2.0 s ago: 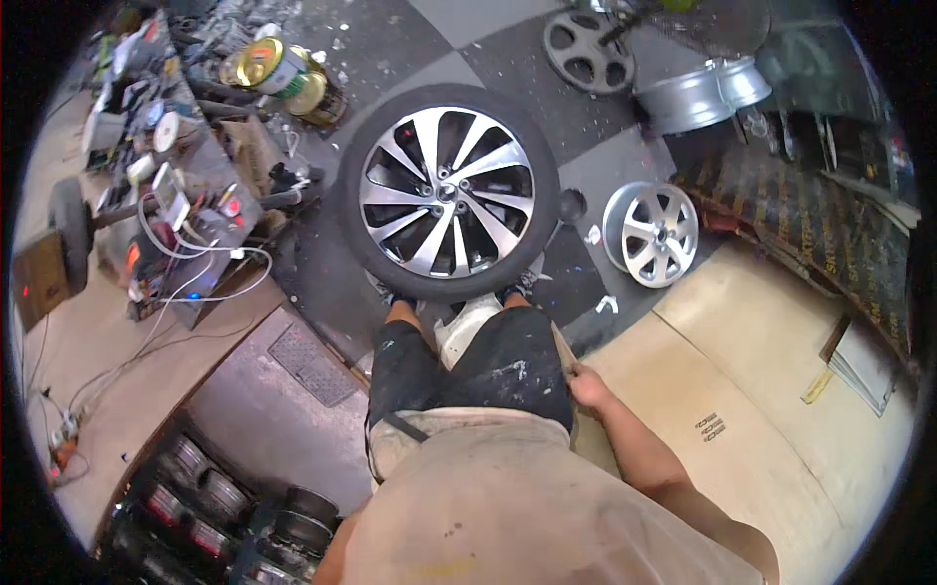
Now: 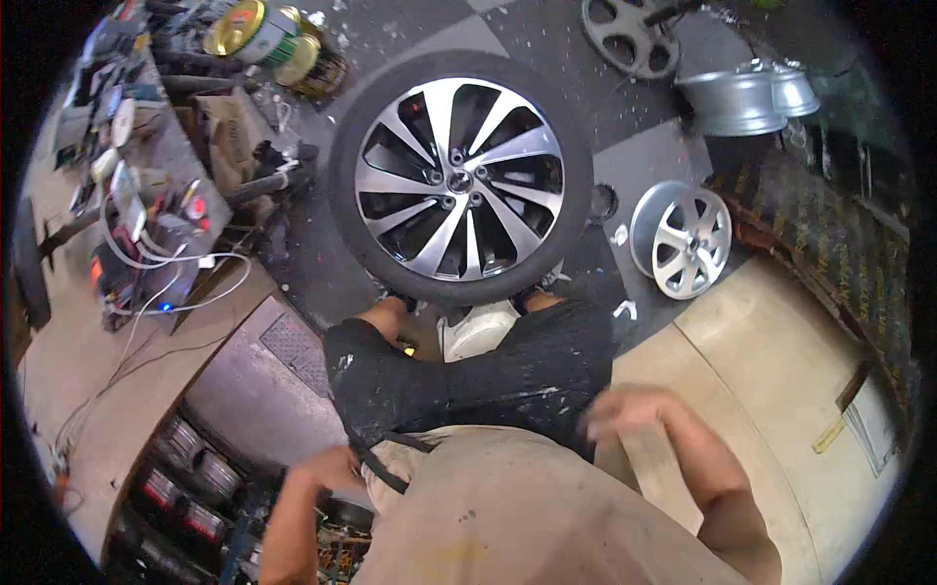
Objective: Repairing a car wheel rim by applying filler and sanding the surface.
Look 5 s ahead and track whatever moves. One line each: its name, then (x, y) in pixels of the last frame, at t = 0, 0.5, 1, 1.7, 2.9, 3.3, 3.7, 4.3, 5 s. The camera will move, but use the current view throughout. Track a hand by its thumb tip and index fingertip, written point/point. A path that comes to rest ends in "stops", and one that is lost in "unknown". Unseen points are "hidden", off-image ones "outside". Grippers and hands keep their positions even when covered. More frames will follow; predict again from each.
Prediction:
black and silver alloy wheel with tire: (458, 181) (446, 181) (451, 196) (456, 212) (446, 186) (447, 194) (446, 196) (446, 182) (441, 184)
left hand: (368, 490)/(363, 476) (329, 220)/(310, 227) (333, 207)/(311, 215) (324, 279)/(314, 262) (315, 323)/(316, 313) (327, 313)/(321, 308) (351, 331)/(344, 316) (430, 256)/(412, 219) (423, 261)/(408, 214)
right hand: (588, 432)/(588, 429) (543, 175)/(546, 167) (550, 175)/(551, 158) (523, 191)/(527, 168) (544, 221)/(552, 201) (560, 225)/(570, 204) (544, 222)/(553, 201) (506, 188)/(518, 176) (485, 193)/(509, 183)

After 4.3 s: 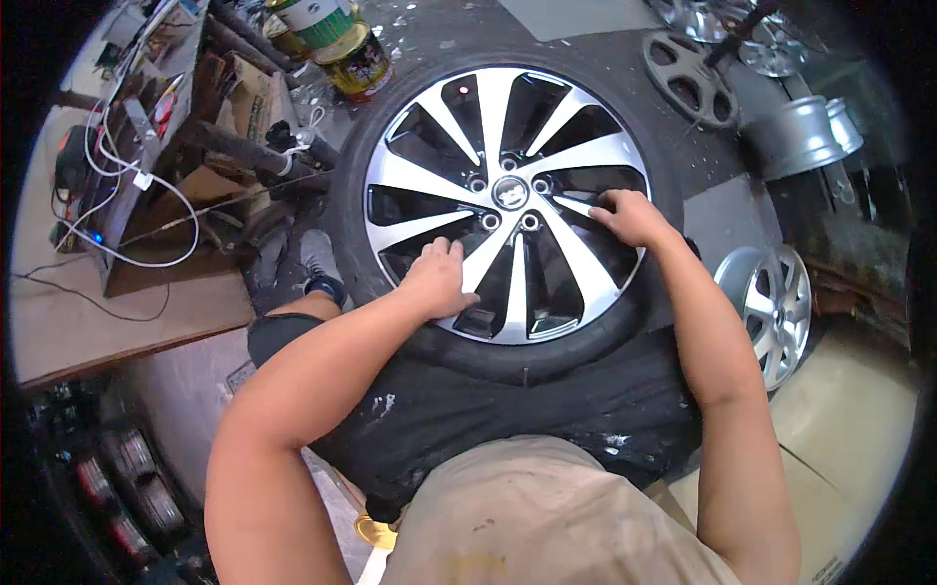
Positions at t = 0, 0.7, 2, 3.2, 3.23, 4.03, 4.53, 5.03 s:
black and silver alloy wheel with tire: (509, 193) (503, 195) (469, 220) stops
left hand: (473, 300)/(455, 243) (462, 305)/(451, 235) (477, 260)/(476, 209) (518, 213)/(517, 193) (518, 213)/(517, 192) (526, 213)/(525, 192) (519, 212)/(516, 192) (516, 212)/(514, 193)
right hand: (590, 214)/(603, 207) (561, 219)/(591, 215) (784, 216)/(776, 210) (675, 265)/(683, 266) (678, 265)/(684, 267) (674, 271)/(679, 270) (691, 267)/(696, 269) (674, 262)/(680, 262)

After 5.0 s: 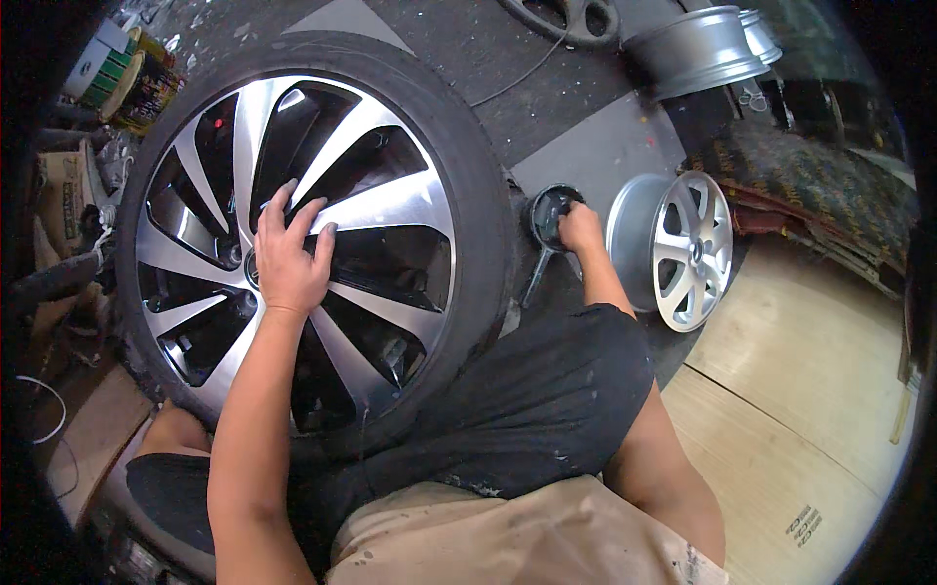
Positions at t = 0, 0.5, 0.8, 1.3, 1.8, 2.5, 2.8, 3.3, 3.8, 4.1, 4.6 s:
small dark sandpaper pad: (562, 212) (574, 224) (584, 225) (561, 216) (583, 221) (559, 216) (574, 211) (620, 205) (620, 162) (604, 185) (564, 172)
left hand: (328, 226)/(321, 201) (324, 225)/(320, 200) (330, 222)/(325, 197) (327, 224)/(323, 198) (325, 224)/(321, 198) (337, 223)/(329, 196) (338, 223)/(329, 199) (350, 214)/(340, 190) (244, 222)/(239, 210) (255, 236)/(239, 217) (267, 236)/(259, 211)
right hand: (560, 212)/(568, 209) (576, 217)/(582, 218) (583, 221)/(589, 218) (543, 229)/(555, 215) (577, 207)/(575, 220) (562, 222)/(565, 214) (580, 213)/(578, 201) (626, 202)/(622, 191) (624, 152)/(617, 160) (593, 179)/(603, 183) (557, 173)/(561, 170)

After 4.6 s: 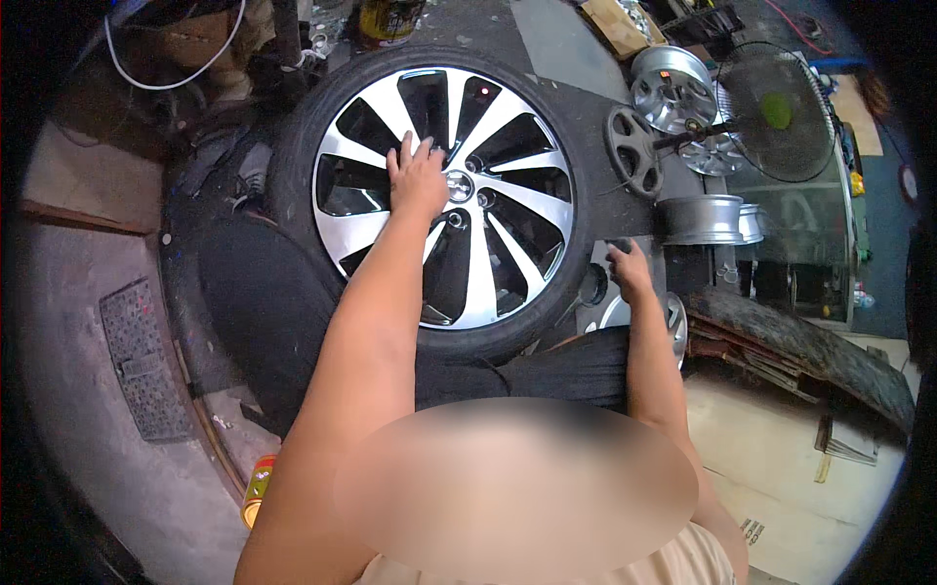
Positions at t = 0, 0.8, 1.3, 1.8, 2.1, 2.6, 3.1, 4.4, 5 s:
small dark sandpaper pad: (619, 247) (532, 209) (531, 205) (529, 204) (531, 203) (529, 207) (553, 223) (536, 201) (527, 208)
left hand: (446, 173)/(448, 155) (435, 185)/(431, 169) stops
right hand: (616, 246)/(617, 247) (528, 221)/(531, 205) (530, 227)/(528, 207) (531, 227)/(528, 204) (529, 229)/(529, 203) (530, 228)/(529, 201) (564, 217)/(560, 222) (531, 210)/(539, 211) (528, 214)/(536, 214)

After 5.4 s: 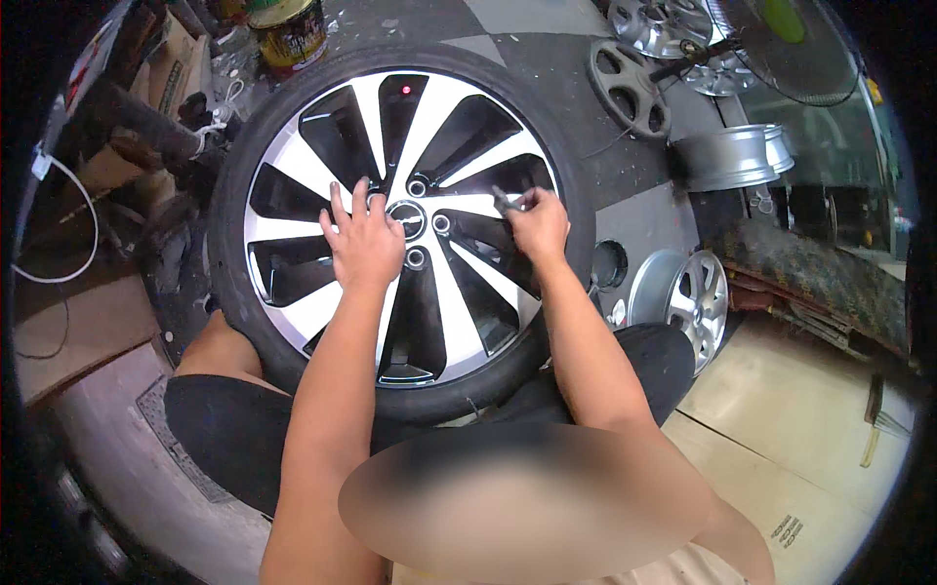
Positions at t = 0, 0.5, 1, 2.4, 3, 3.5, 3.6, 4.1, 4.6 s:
small dark sandpaper pad: (507, 200) (508, 209) (511, 190) (554, 207) (520, 204) (520, 196) (523, 205) (520, 202) (522, 190)
right hand: (507, 207)/(517, 206) (507, 211)/(519, 210) (510, 203)/(522, 202) (556, 206)/(547, 197) (506, 205)/(515, 199) (506, 196)/(521, 194) stops

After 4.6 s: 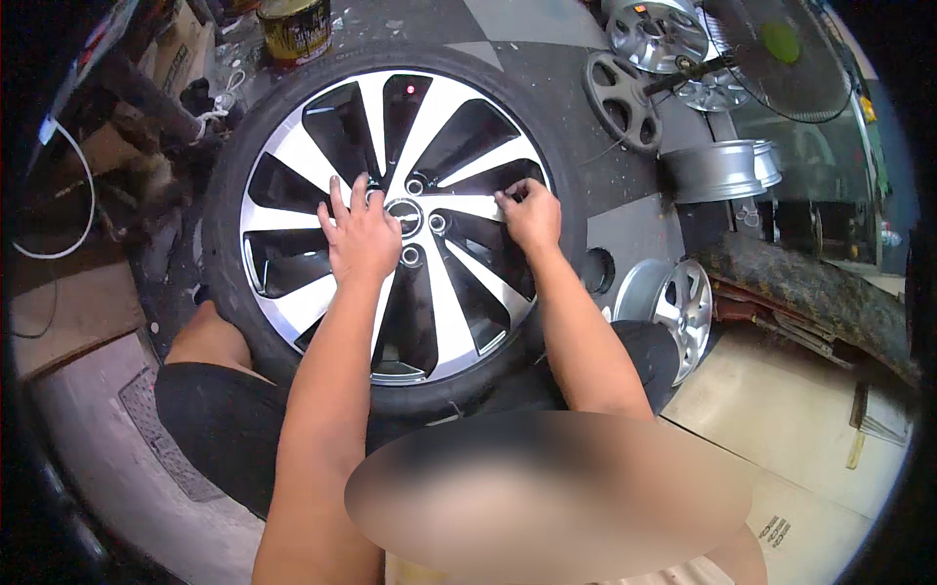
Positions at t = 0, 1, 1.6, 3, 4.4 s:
small dark sandpaper pad: (511, 195) (500, 207) (495, 212) (645, 189) (585, 260)
left hand: (379, 217)/(372, 197) (375, 217)/(366, 196) (374, 218)/(365, 195) (479, 200)/(431, 160) (452, 196)/(418, 162)
right hand: (495, 200)/(508, 199) (489, 206)/(503, 206) (486, 208)/(501, 209) (635, 197)/(643, 188) (579, 272)/(584, 268)

